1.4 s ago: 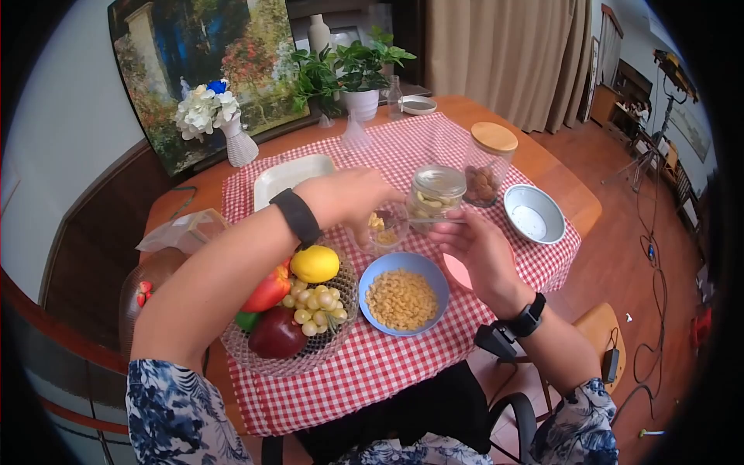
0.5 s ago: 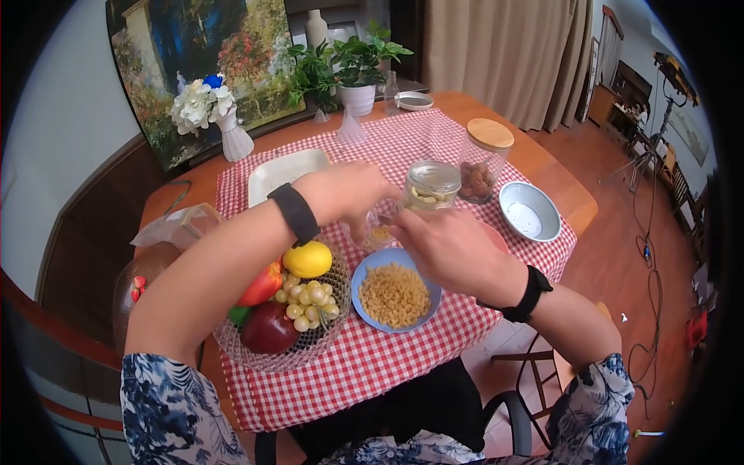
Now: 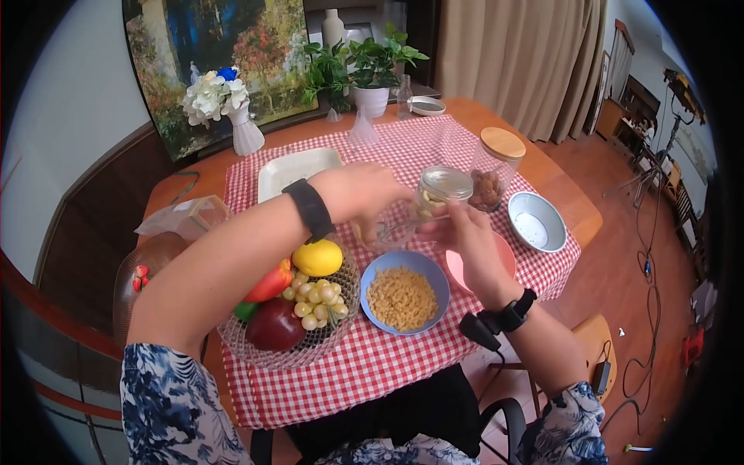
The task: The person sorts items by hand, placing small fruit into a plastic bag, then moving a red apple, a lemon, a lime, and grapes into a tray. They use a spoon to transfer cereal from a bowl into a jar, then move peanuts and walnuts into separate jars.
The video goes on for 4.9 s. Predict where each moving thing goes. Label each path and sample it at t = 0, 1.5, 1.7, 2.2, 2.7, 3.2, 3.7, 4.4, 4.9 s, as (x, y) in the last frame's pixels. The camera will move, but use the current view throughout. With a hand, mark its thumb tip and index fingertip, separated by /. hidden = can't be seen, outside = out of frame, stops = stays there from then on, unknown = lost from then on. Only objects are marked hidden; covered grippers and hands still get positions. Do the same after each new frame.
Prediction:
metal spoon: (409, 223) (420, 302) (421, 303) (422, 300) (421, 294) (428, 300) stops
small clear round jar: (387, 223) (419, 234) (403, 238) (421, 237) (392, 210) (382, 210) (371, 210) (376, 217) (384, 222)
left hand: (365, 236)/(408, 199) (411, 256)/(438, 242) (408, 267)/(432, 250) (423, 267)/(441, 243) (375, 235)/(403, 184) (380, 229)/(390, 187) (362, 233)/(367, 185) (366, 237)/(384, 190) (419, 218)/(439, 153)
right hand: (455, 200)/(434, 213) (454, 342)/(450, 325) (450, 343)/(448, 321) (464, 332)/(456, 313) (456, 329)/(460, 307) (471, 261)/(468, 243) (412, 243)/(412, 246) (426, 286)/(426, 276) (487, 275)/(489, 271)

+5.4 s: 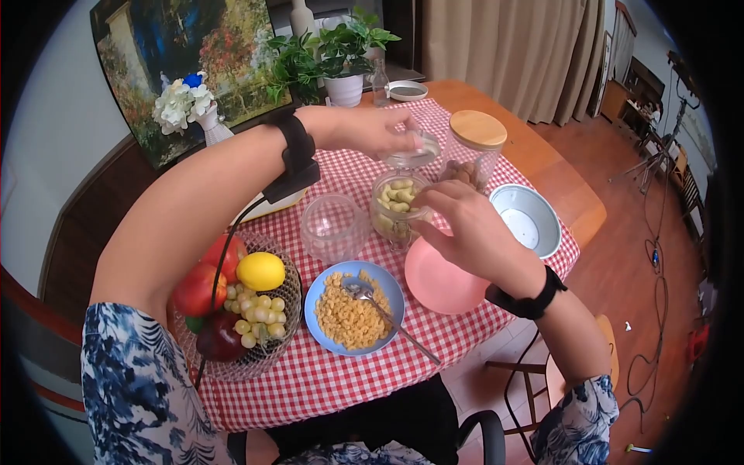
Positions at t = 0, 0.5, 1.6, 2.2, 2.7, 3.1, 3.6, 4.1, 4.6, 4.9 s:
glass jar lid: (412, 149) (393, 153) hidden hidden (402, 165) stops
small handful of peanuts: hidden hidden (463, 252) (450, 276) (439, 277) stops
left hand: (425, 145)/(414, 139) (397, 117)/(400, 141) (399, 205)/(419, 185) (408, 201)/(413, 187) (431, 266)/(435, 253) (410, 196)/(413, 180) (406, 205)/(417, 195) (437, 223)/(454, 214) (429, 199)/(432, 185) (405, 212)/(420, 199)
right hand: (426, 222)/(426, 206) (430, 215)/(422, 210) (460, 260)/(456, 252) (459, 278)/(452, 269) (451, 288)/(462, 263) (450, 292)/(464, 268) (448, 293)/(461, 264) (447, 291)/(460, 260) (449, 293)/(457, 253) (448, 293)/(456, 255)

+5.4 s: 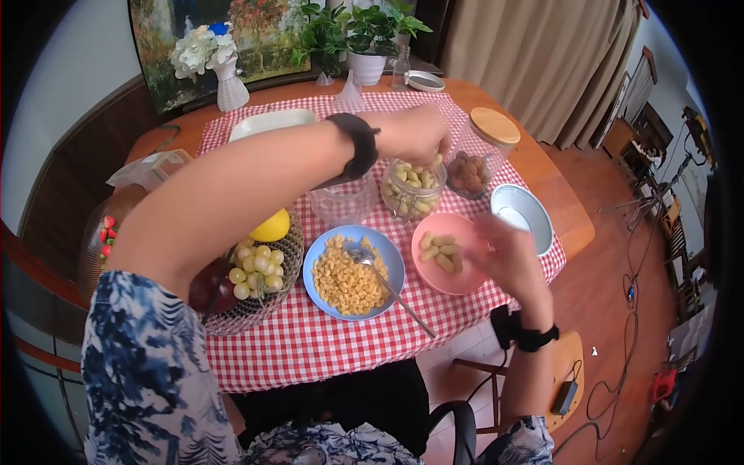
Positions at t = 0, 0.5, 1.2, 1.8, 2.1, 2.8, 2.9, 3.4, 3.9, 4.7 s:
left hand: (429, 162)/(440, 157) (448, 254)/(450, 246) (416, 162)/(413, 155) (416, 177)/(423, 178) (418, 169)/(426, 162) (442, 247)/(437, 230) (447, 215)/(435, 203) (414, 166)/(416, 160) (420, 180)/(421, 178) (440, 246)/(446, 237)
right hand: (465, 250)/(478, 221) (423, 180)/(411, 169) (464, 194)/(453, 182) (475, 245)/(463, 228) (487, 202)/(482, 189) (418, 189)/(401, 180) (411, 180)/(399, 174) (467, 178)/(455, 169) (482, 238)/(475, 223) (418, 182)/(407, 174)

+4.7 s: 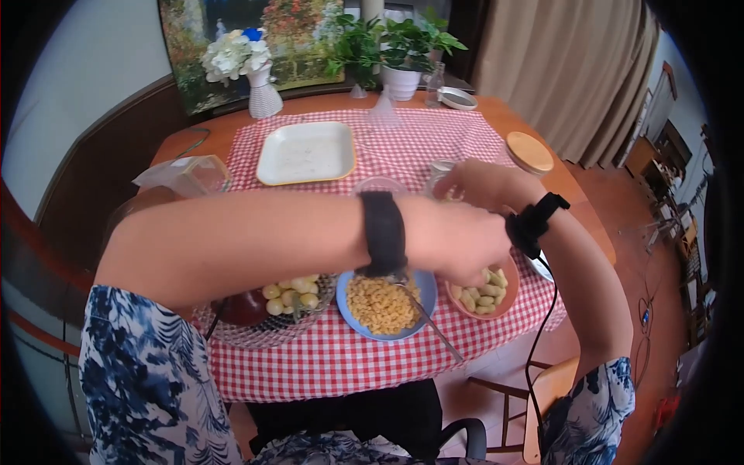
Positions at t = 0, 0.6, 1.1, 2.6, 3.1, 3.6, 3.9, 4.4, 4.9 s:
left hand: (474, 274)/(480, 265) (446, 167)/(444, 162) (450, 208)/(463, 208) (480, 179)/(467, 168) (458, 199)/(451, 190) (448, 214)/(453, 209) (466, 198)/(464, 191) (485, 292)/(491, 274) (514, 185)/(498, 181)
right hand: (454, 207)/(444, 197) (480, 202)/(470, 188) (501, 273)/(491, 258) (447, 200)/(441, 193) (509, 268)/(504, 260) (516, 278)/(516, 266) (540, 247)/(538, 238) (469, 193)/(463, 187) (450, 202)/(446, 197)

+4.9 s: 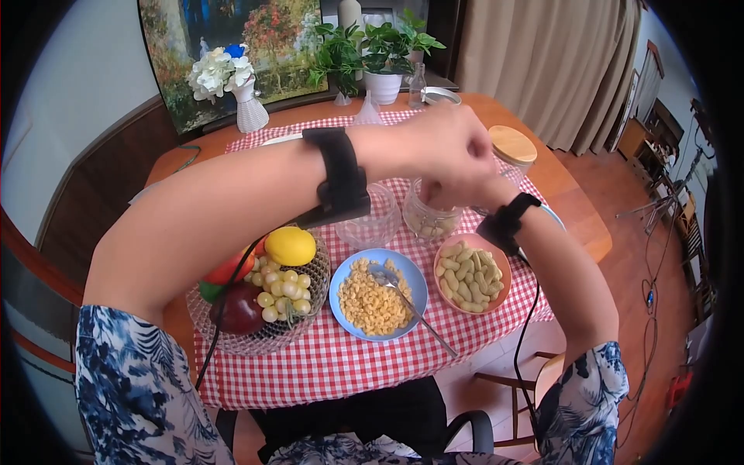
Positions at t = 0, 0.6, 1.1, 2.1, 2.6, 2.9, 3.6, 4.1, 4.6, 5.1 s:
left hand: (493, 178)/(477, 176) (444, 201)/(436, 196) (441, 236)/(440, 209) (479, 284)/(482, 264) (464, 234)/(457, 213) (441, 208)/(430, 196) (438, 208)/(432, 201) (446, 226)/(439, 226) (490, 187)/(458, 213) (483, 236)/(445, 226)
right hand: (435, 201)/(430, 196) (488, 271)/(484, 261) (499, 263)/(496, 255) (436, 194)/(430, 189) (429, 203)/(418, 192) (432, 199)/(423, 192) (493, 275)/(489, 262) (508, 286)/(504, 278) (511, 281)/(507, 271) (513, 286)/(508, 277)

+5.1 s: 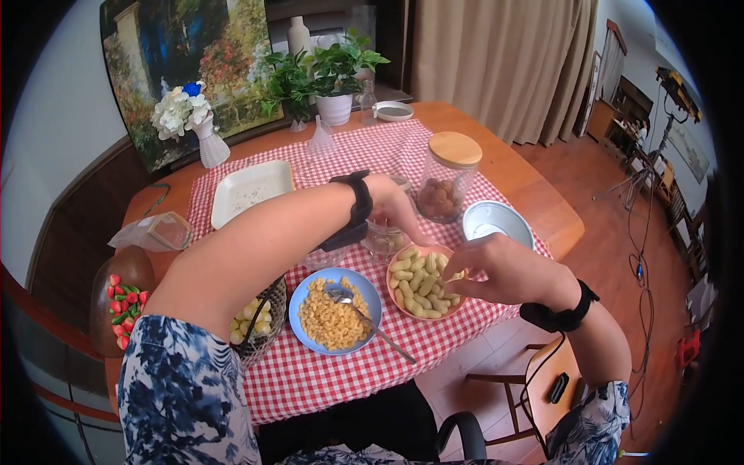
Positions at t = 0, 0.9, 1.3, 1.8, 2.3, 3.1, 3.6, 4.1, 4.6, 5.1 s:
round wooden lid: (455, 149) (452, 146) (451, 139) (487, 128) hidden hidden hidden hidden hidden hidden
left hand: (432, 244)/(399, 238) (447, 237)/(434, 223) (446, 181)/(429, 116) (468, 172)/(453, 130) (464, 176)/(446, 147) (452, 190)/(450, 155) (456, 213)/(463, 160) (455, 214)/(462, 159) (454, 212)/(462, 162) (454, 209)/(463, 149)
right hand: (458, 290)/(454, 282) (450, 167)/(459, 127) (451, 173)/(454, 125) (501, 104)/(484, 123) (452, 164)/(444, 170) (474, 163)/(467, 155) (452, 200)/(443, 191) (440, 204)/(430, 194) (487, 186)/(478, 169) (494, 254)/(487, 242)

